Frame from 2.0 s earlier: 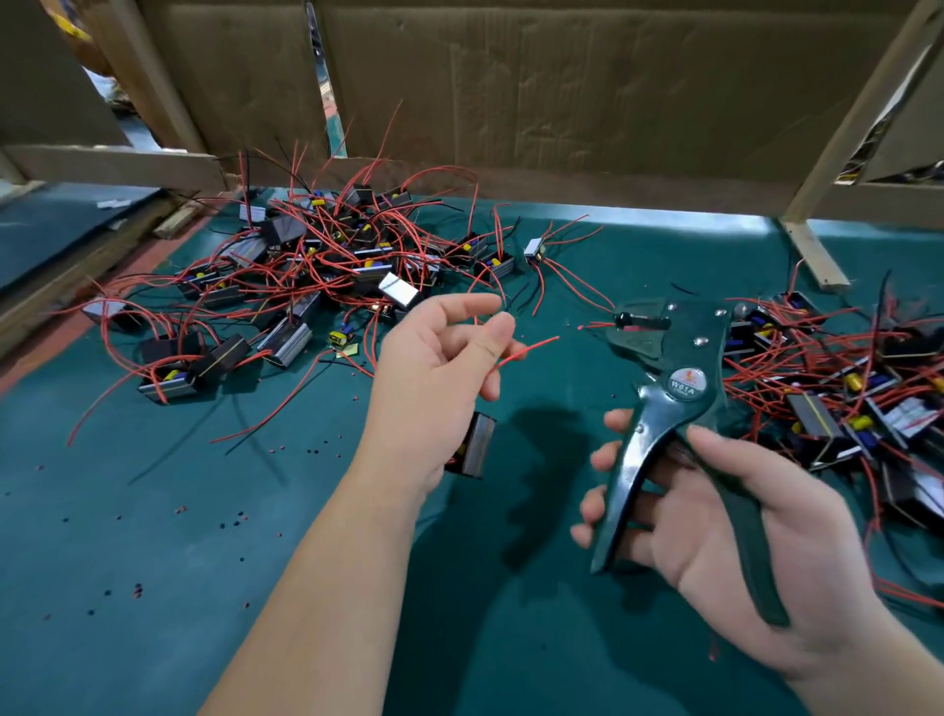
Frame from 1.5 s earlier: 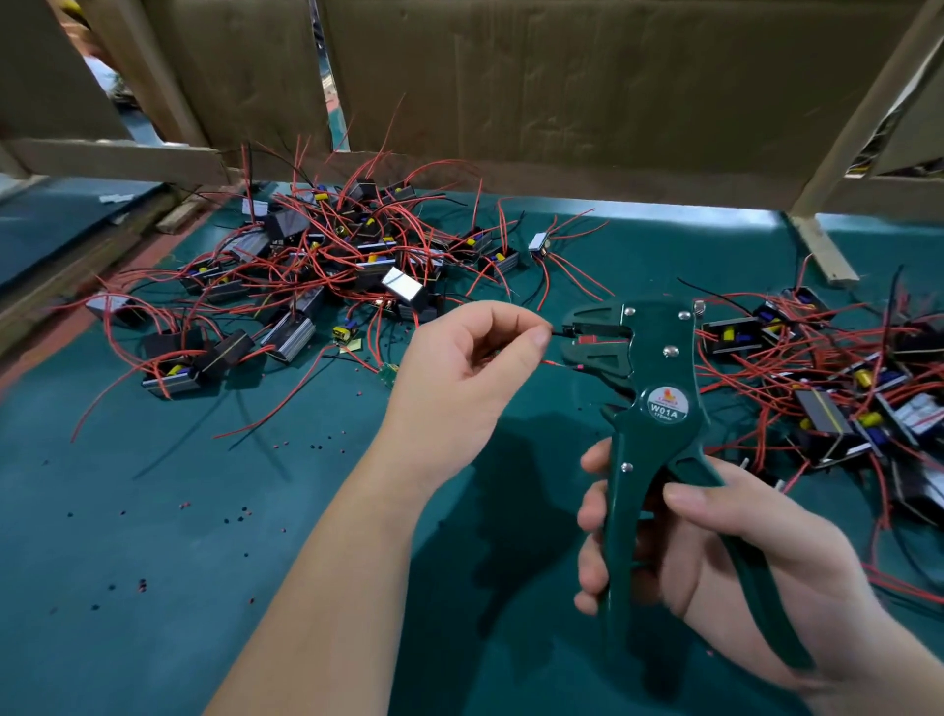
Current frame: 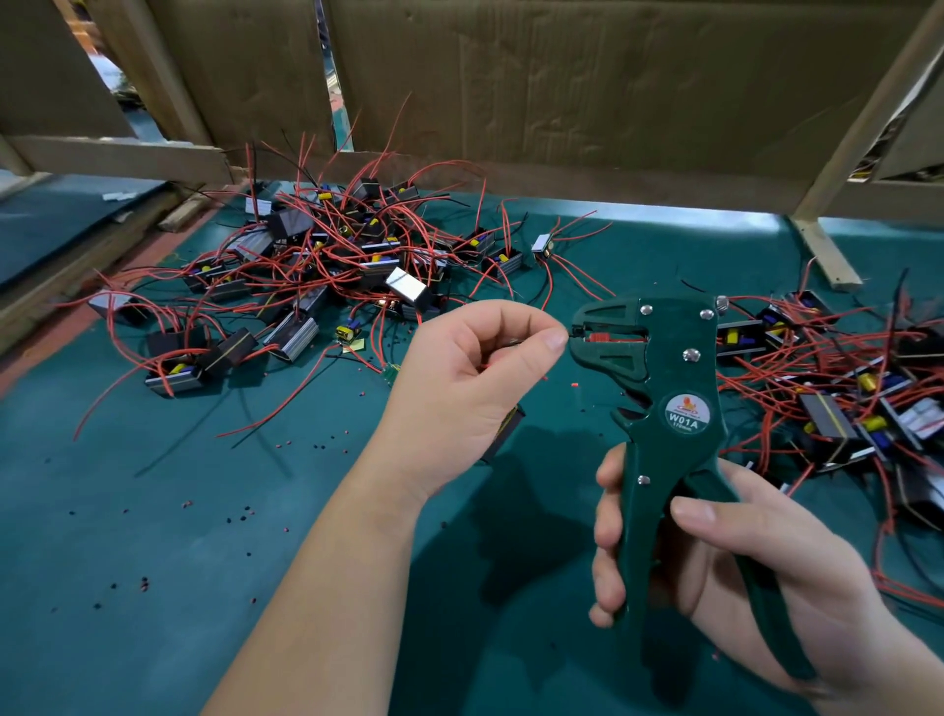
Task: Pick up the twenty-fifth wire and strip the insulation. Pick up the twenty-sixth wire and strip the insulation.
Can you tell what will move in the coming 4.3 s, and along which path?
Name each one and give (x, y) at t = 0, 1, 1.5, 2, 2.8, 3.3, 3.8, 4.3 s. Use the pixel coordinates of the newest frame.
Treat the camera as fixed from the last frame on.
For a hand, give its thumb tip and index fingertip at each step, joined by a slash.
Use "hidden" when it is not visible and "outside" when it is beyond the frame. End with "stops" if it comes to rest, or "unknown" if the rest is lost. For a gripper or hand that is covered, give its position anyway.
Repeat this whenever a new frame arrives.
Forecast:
green wire stripper: (679, 446) (732, 399) hidden hidden hidden (749, 389) (687, 415) (673, 438)
small black module with wires: (292, 335) (292, 335) (292, 335) hidden hidden hidden (457, 461) (510, 412)
left hand: (563, 334)/(575, 354) (522, 373)/(558, 363) unknown
right hand: (683, 542)/(583, 487) (713, 447)/(642, 401) unknown

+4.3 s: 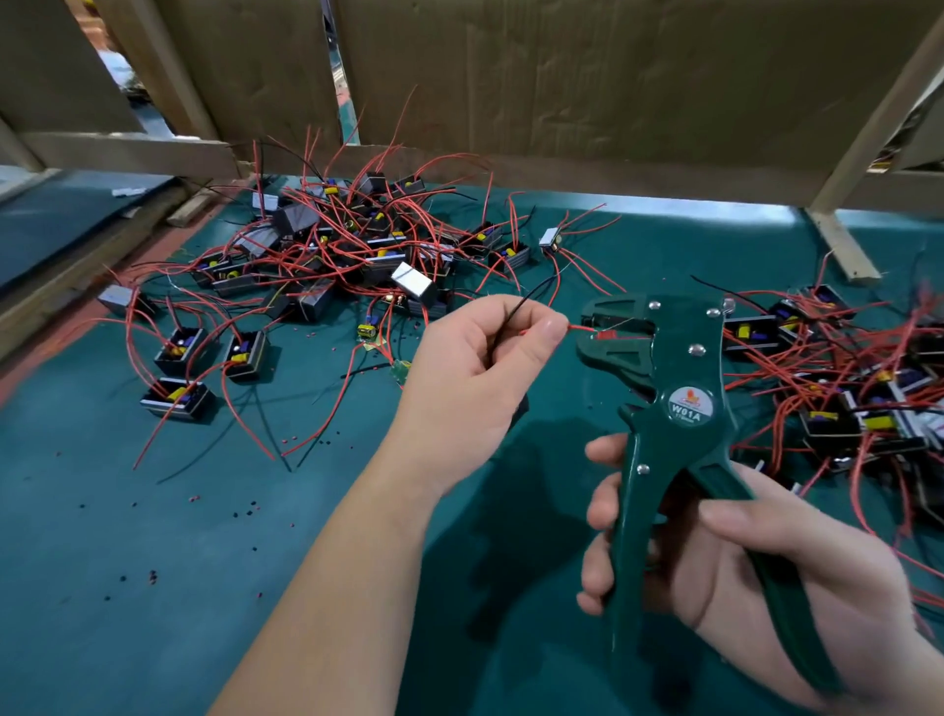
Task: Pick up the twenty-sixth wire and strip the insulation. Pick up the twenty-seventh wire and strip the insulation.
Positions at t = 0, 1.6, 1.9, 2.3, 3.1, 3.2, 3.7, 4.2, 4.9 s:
green wire stripper: (683, 437) (690, 429) (679, 436) (662, 447) (620, 475) (631, 456) (744, 395) (722, 408) (729, 405)
small black module with wires: (245, 353) (245, 353) (245, 353) (245, 353) (245, 353) (245, 353) (232, 344) (431, 291) (492, 370)
left hand: (560, 321)/(561, 337) (567, 332)/(589, 349) (566, 330)/(585, 344) (564, 330)/(587, 350) (560, 354)/(546, 301) (553, 342)/(535, 296) (315, 359)/(277, 327) (376, 277)/(384, 240) (409, 270)/(471, 316)
right hand: (640, 476)/(571, 420) (662, 501)/(578, 437) unknown

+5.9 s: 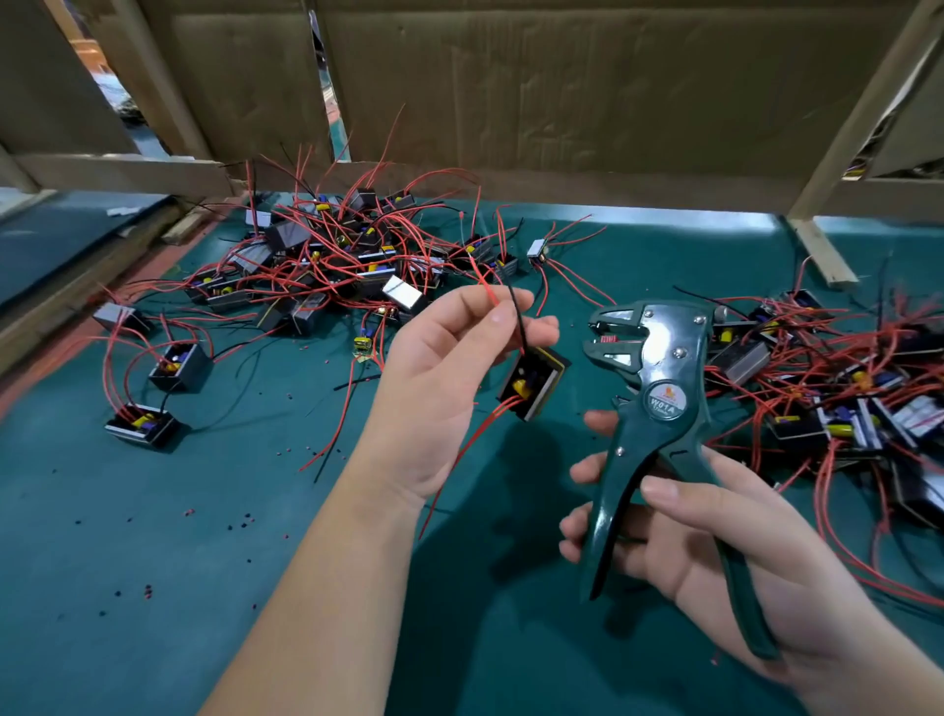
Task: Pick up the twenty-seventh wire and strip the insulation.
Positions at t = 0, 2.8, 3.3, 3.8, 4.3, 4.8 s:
green wire stripper: (661, 431) hidden hidden (693, 449) (634, 457) (763, 393)
small black module with wires: (533, 382) hidden hidden hidden (556, 441) hidden
left hand: (502, 314)/(524, 311) (559, 357)/(562, 357) (552, 352)/(540, 357) (553, 366)/(560, 363) (544, 373)/(553, 389) (371, 348)/(377, 328)

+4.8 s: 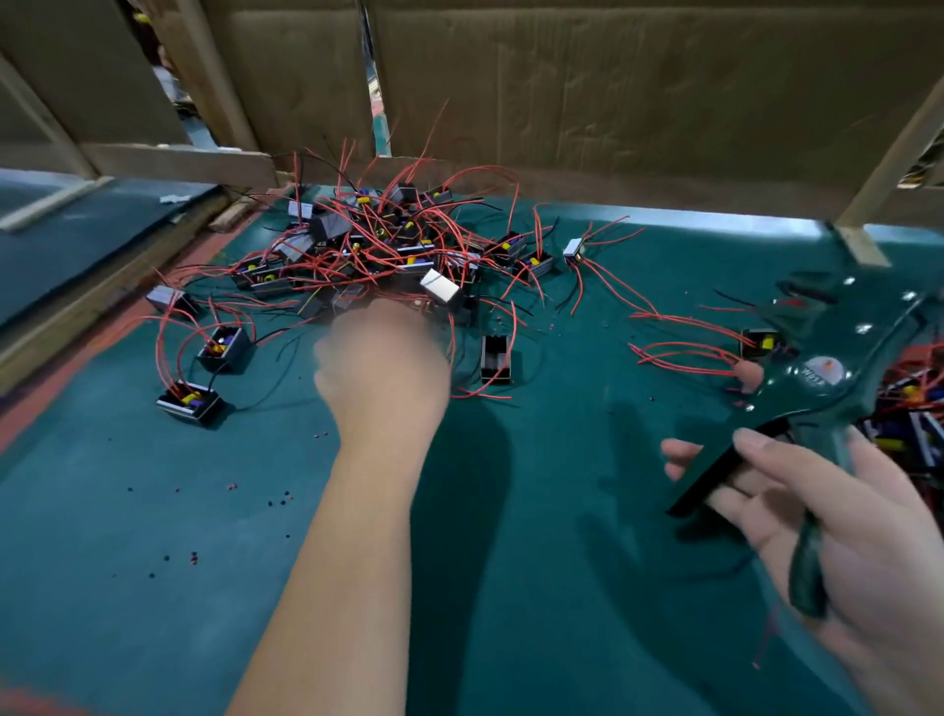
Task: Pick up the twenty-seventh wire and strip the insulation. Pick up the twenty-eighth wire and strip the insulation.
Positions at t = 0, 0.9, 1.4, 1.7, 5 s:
green wire stripper: (810, 399) (787, 412) (759, 419) (764, 417) (747, 412)
white-faced black module with wires: (440, 286) (440, 286) (418, 282) (420, 300) (518, 425)
left hand: (408, 337)/(414, 319) (400, 342)/(385, 300) (459, 335)/(440, 292) (444, 282)/(442, 285) (572, 317)/(591, 320)
right hand: (745, 441)/(734, 380) (715, 440)/(736, 436) (698, 453)/(705, 433) (703, 448)/(703, 422) (712, 475)/(650, 398)

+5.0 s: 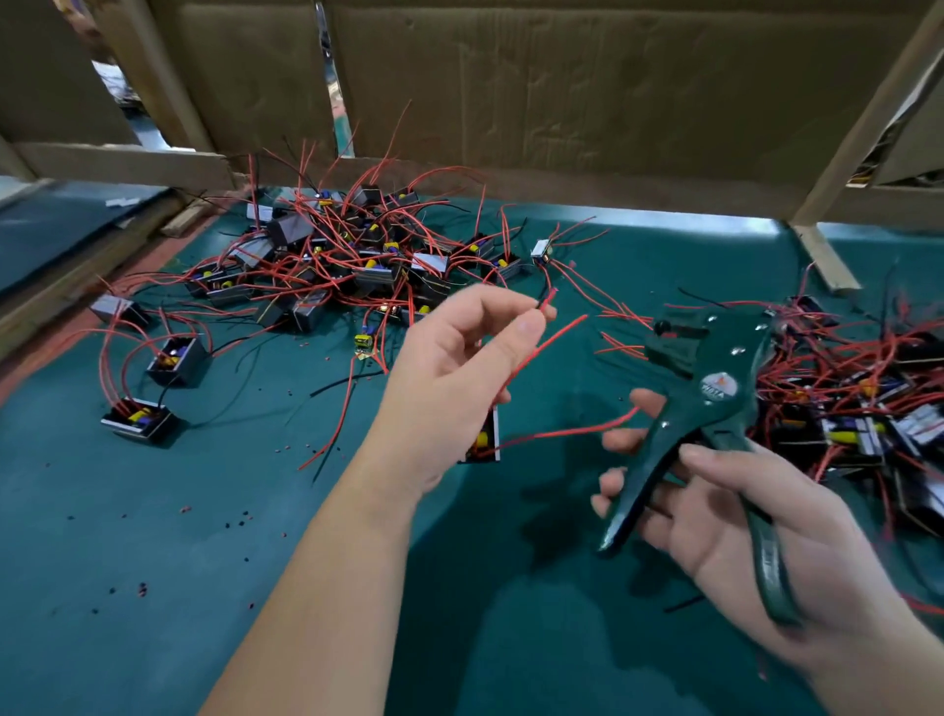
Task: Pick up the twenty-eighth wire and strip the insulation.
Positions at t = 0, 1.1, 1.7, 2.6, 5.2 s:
green wire stripper: (710, 413) (729, 412) (689, 453) (682, 460) hidden
left hand: (536, 322)/(554, 324) (561, 353)/(563, 362) (565, 344)/(573, 346) (559, 358)/(566, 366) (563, 360)/(558, 367)
right hand: (677, 479)/(617, 400) (703, 479)/(626, 403) (667, 503)/(590, 479) (675, 497)/(588, 489) unknown

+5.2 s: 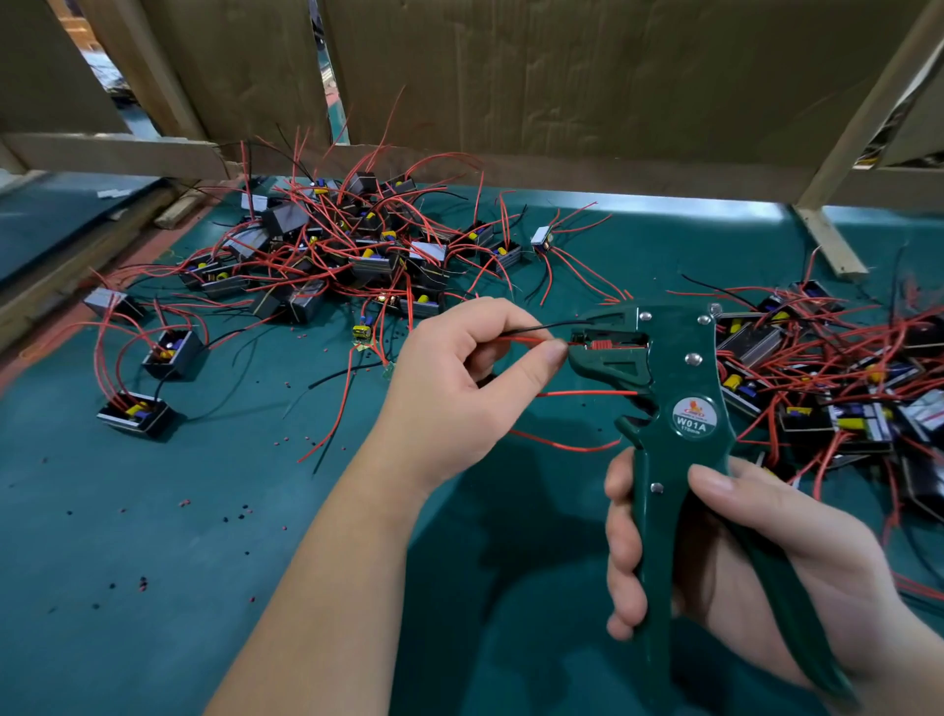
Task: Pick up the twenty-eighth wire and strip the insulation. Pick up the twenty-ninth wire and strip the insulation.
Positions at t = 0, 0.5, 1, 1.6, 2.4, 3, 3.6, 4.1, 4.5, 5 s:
green wire stripper: hidden hidden (697, 449) (781, 396) (710, 406) (753, 381) (805, 372) (699, 396) (754, 391) (701, 396)
white-faced black module with wires: hidden hidden hidden (515, 430) (573, 380) (650, 389) hidden hidden hidden hidden
left hand: (564, 347)/(559, 354) (565, 343)/(566, 346) (561, 345)/(565, 349) (517, 347)/(551, 356) (511, 319)/(524, 319) (538, 326)/(546, 306) (470, 311)/(462, 274) (453, 323)/(465, 295) (373, 321)/(363, 281) (481, 266)/(443, 214)

